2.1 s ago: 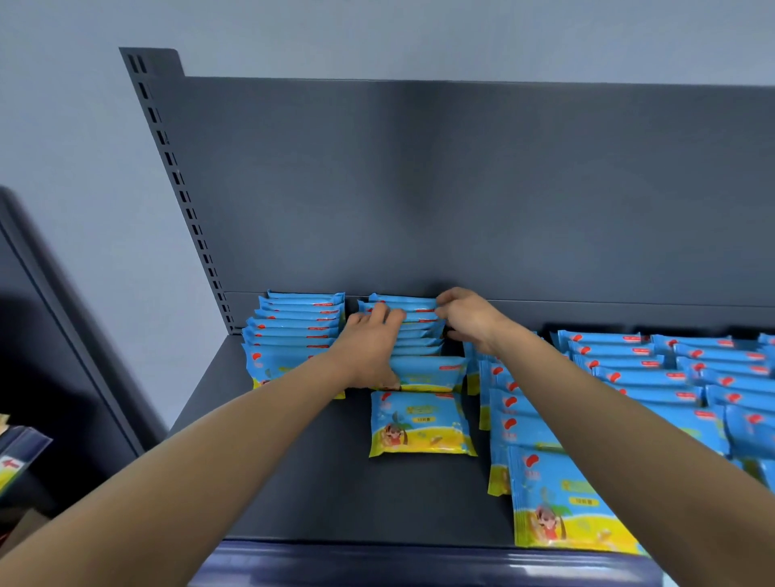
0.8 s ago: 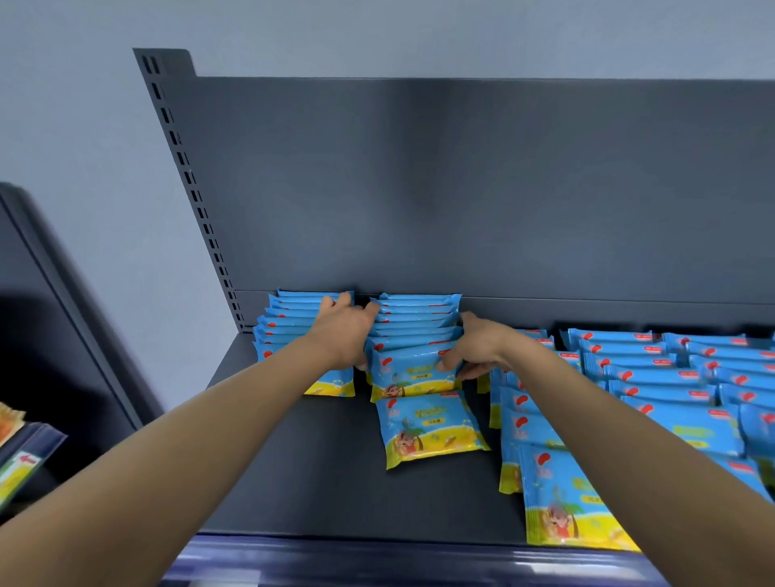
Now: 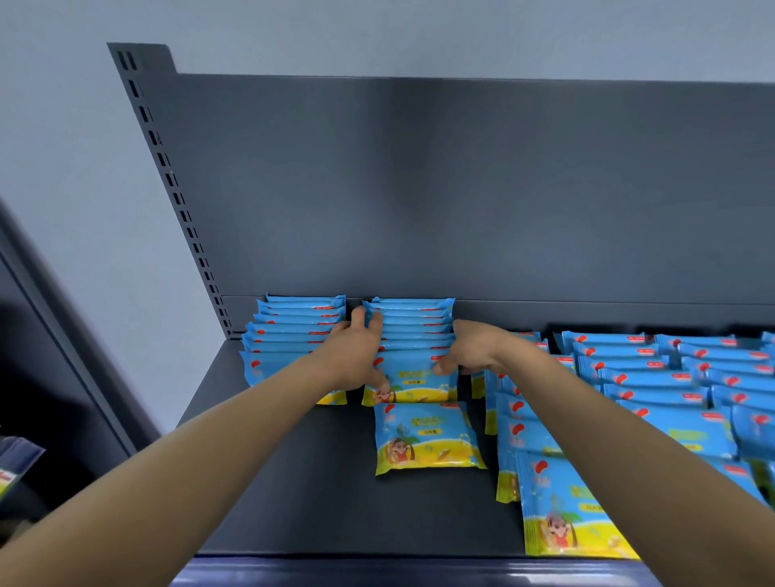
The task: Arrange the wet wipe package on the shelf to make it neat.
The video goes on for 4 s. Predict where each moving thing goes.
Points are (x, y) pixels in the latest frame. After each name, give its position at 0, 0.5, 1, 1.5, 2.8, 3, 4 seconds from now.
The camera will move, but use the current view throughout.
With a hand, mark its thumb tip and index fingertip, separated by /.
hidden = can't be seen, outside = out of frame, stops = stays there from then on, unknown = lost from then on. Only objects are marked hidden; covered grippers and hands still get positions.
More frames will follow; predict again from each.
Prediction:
row of blue wet wipe packs: (412, 347) (414, 347) (413, 346) (415, 347) (427, 344) stops
row of blue wet wipe packs: (540, 422) (540, 422) (540, 422) (540, 422) (561, 419) (560, 411) (545, 365)
blue and yellow wet wipe pack: (575, 506) (575, 506) (575, 506) (575, 506) (575, 501) (572, 493) (545, 419)
left hand: (390, 380)/(381, 306) (393, 387)/(380, 297) (397, 383)/(379, 298) (406, 381)/(395, 300) (558, 476)/(534, 369) (556, 469)/(527, 371) (530, 403)/(520, 336)
right hand: (432, 373)/(432, 353) (437, 334)/(446, 299) (428, 319)/(438, 295) (466, 300)/(456, 292) (492, 358)/(515, 342) (489, 358)/(524, 366) (530, 301)/(521, 305)

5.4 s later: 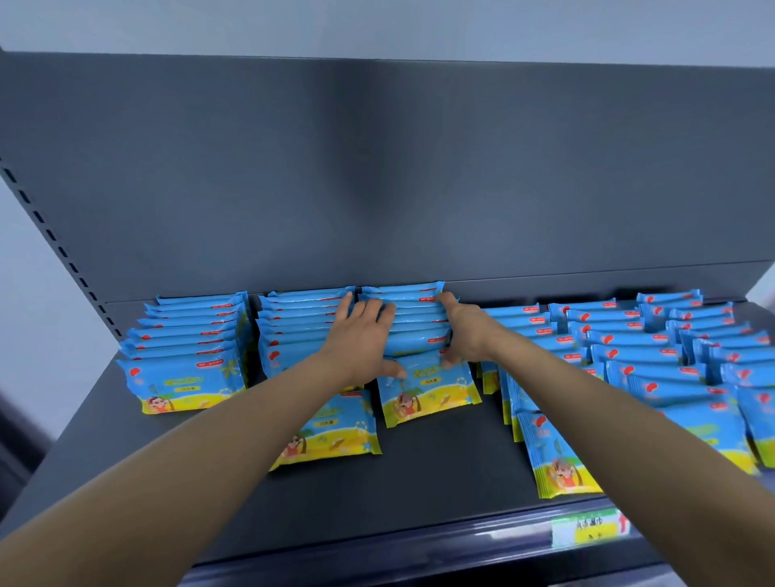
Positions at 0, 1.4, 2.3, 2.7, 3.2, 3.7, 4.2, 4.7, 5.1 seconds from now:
blue and yellow wet wipe pack: (329, 430) (329, 430) (329, 430) (329, 430) (322, 435) (311, 379) (316, 378) (300, 376) (300, 376)
blue and yellow wet wipe pack: (427, 387) (435, 381) (425, 376) (428, 372) (418, 366) stops
left hand: (411, 366)/(395, 295) (412, 343)/(388, 308) (383, 339)/(381, 294) (380, 331)/(376, 303) (329, 437)/(322, 396) (314, 374)/(311, 336) (315, 382)/(313, 330) (399, 375)/(390, 306) (407, 355)/(384, 301)
right hand: (444, 367)/(437, 297) (458, 366)/(449, 322) (452, 366)/(434, 313) (451, 356)/(461, 307) (446, 353)/(459, 322) (434, 360)/(457, 330) (436, 364)/(454, 324) (465, 323)/(455, 297) (450, 305)/(441, 308)

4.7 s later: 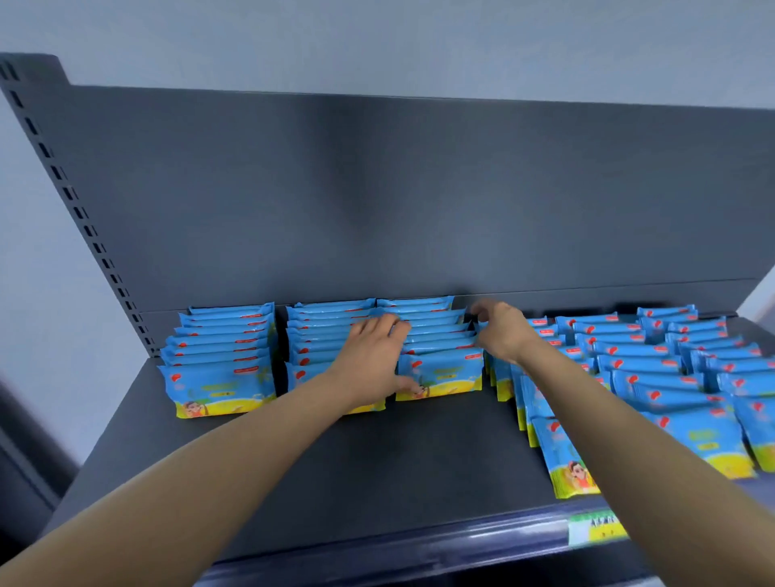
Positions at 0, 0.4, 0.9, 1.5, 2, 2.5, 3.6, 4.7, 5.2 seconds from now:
blue and yellow wet wipe pack: (327, 385) (327, 385) (327, 385) (327, 385) (327, 385) (327, 385) (340, 439) (346, 384) (348, 384)
blue and yellow wet wipe pack: (441, 373) (441, 375) (444, 375) (437, 375) (435, 376) (437, 376) (441, 415) (428, 372) (428, 375)
left hand: (424, 382)/(414, 317) (429, 364)/(406, 313) (434, 366)/(423, 324) (426, 364)/(414, 325) (427, 365)/(414, 311) (434, 367)/(409, 308) (352, 449)/(353, 394) (355, 386)/(345, 341) (356, 388)/(346, 339)
right hand: (482, 335)/(471, 310) (466, 318)/(457, 320) (468, 307)/(461, 313) (462, 315)/(457, 308) (456, 302)/(445, 298) (450, 299)/(442, 302) (416, 401)/(404, 335) (431, 361)/(428, 340) (428, 365)/(425, 336)

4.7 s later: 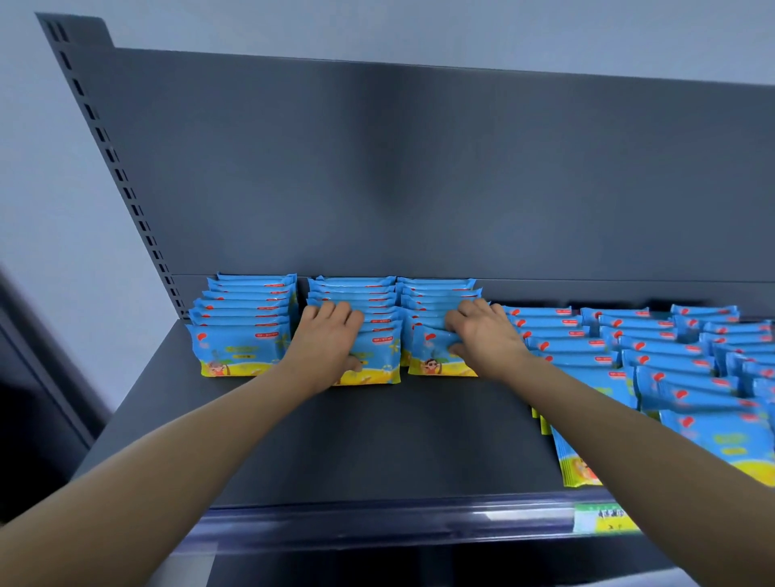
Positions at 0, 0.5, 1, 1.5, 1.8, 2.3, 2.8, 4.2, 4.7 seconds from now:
blue and yellow wet wipe pack: (443, 351) (442, 353) (450, 354) (453, 353) (460, 351) (459, 354) stops
left hand: (370, 359)/(363, 315) (371, 360)/(364, 313) (422, 351)/(409, 294) (429, 334)/(419, 301) (436, 332)/(426, 303) (434, 341)/(425, 301) (410, 352)/(412, 288) (379, 368)/(391, 297) (419, 347)/(420, 297)
right hand: (447, 341)/(446, 320) (444, 344)/(443, 316) (455, 346)/(470, 294) (459, 344)/(480, 296) (466, 346)/(480, 294) (477, 352)/(488, 284) (476, 360)/(487, 284) (486, 355)/(487, 291) (489, 346)/(498, 318)

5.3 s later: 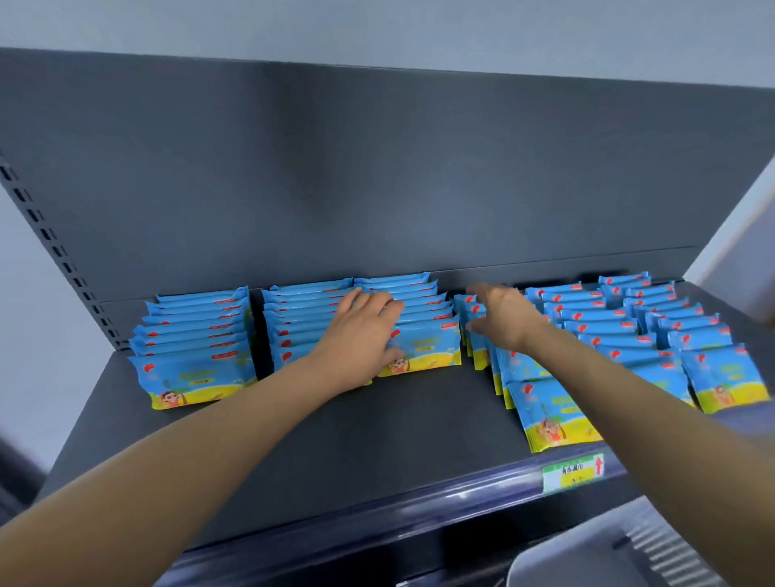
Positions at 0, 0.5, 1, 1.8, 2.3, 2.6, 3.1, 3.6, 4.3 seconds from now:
row of blue wet wipe packs: (515, 352) (515, 352) (539, 346) (519, 332) (521, 328) (503, 313) (492, 303) stops
blue and yellow wet wipe pack: (556, 415) (556, 415) (575, 416) (549, 381) (554, 378) (530, 347) (520, 336) (509, 330) (506, 331)
left hand: (410, 342)/(407, 295) (515, 378)/(525, 335) (559, 411)/(536, 339) (537, 375)/(512, 311) (540, 373)/(515, 304) (514, 342)/(499, 296) (498, 331)/(497, 277) (510, 336)/(478, 269) (517, 331)/(476, 268)
right hand: (470, 321)/(471, 288) (558, 353)/(551, 321) (563, 343)/(549, 309) (487, 299)/(496, 305) (495, 306)/(505, 307) (501, 285)/(487, 277) (510, 272)/(501, 260) (512, 272)/(498, 281) (506, 273)/(493, 288)

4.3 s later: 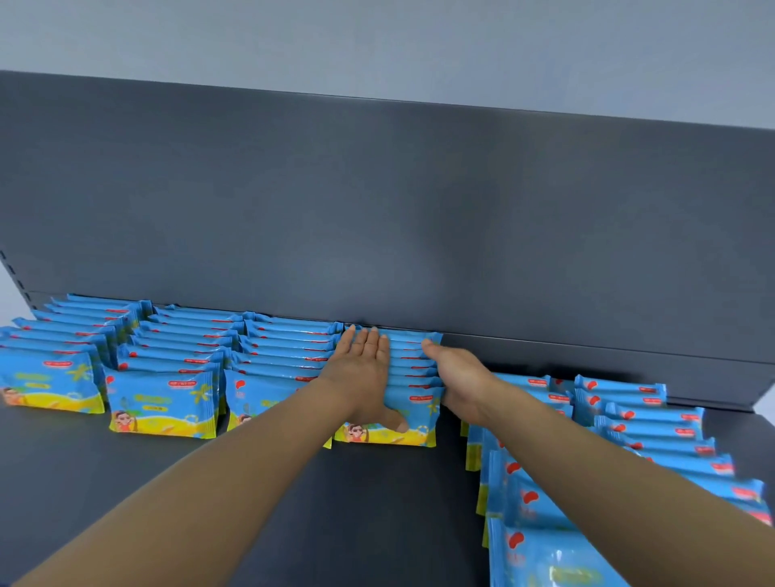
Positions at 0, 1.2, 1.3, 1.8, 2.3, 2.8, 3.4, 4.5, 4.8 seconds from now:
row of blue wet wipe packs: (539, 482) (547, 490) (548, 492) (542, 465) (537, 458) (505, 406) stops
left hand: (411, 420)/(388, 328) (558, 573)/(541, 436) outside/(560, 462) (555, 532)/(547, 433) (546, 515)/(541, 407) (507, 452)/(503, 367) (528, 445)/(498, 356) (480, 481)/(483, 415) (471, 467)/(477, 432)
right hand: (421, 342)/(408, 357) (522, 423)/(526, 378) (523, 428)/(527, 381) (495, 391)/(516, 386) (489, 386)/(520, 398) (523, 354)/(516, 336) (544, 353)/(526, 363) (545, 450)/(553, 396) (554, 428)/(548, 376)

